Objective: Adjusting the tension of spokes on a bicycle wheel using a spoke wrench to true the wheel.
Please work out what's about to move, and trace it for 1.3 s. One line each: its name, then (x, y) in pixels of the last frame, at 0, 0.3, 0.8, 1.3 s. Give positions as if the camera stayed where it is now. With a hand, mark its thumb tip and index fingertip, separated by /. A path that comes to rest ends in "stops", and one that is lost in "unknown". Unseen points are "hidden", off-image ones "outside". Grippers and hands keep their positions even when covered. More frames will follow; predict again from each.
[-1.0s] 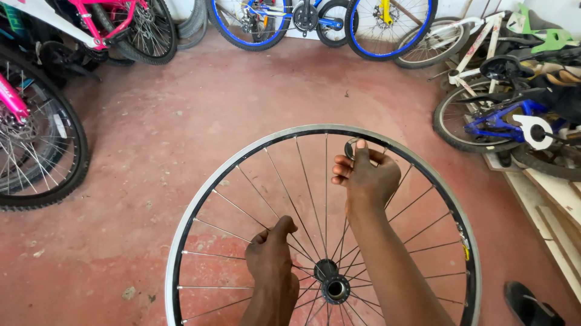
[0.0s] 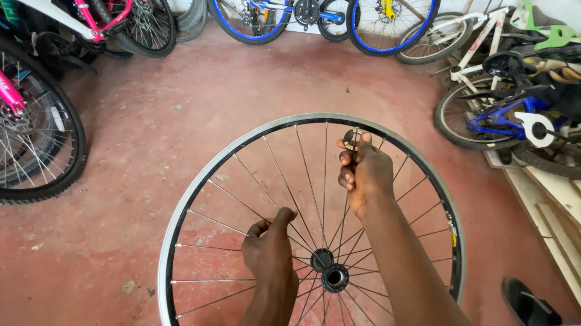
bicycle wheel with silver rim: (322, 263) (318, 260) (303, 247) (308, 236)
round spoke wrench: (353, 139) (358, 142) (372, 148) (384, 134)
left hand: (286, 213)/(282, 226) (271, 192)/(278, 220) (260, 180)/(277, 213) (240, 179)/(276, 201)
right hand: (368, 134)/(343, 143) (372, 137)/(359, 143) (386, 147)/(371, 148) (401, 134)/(384, 137)

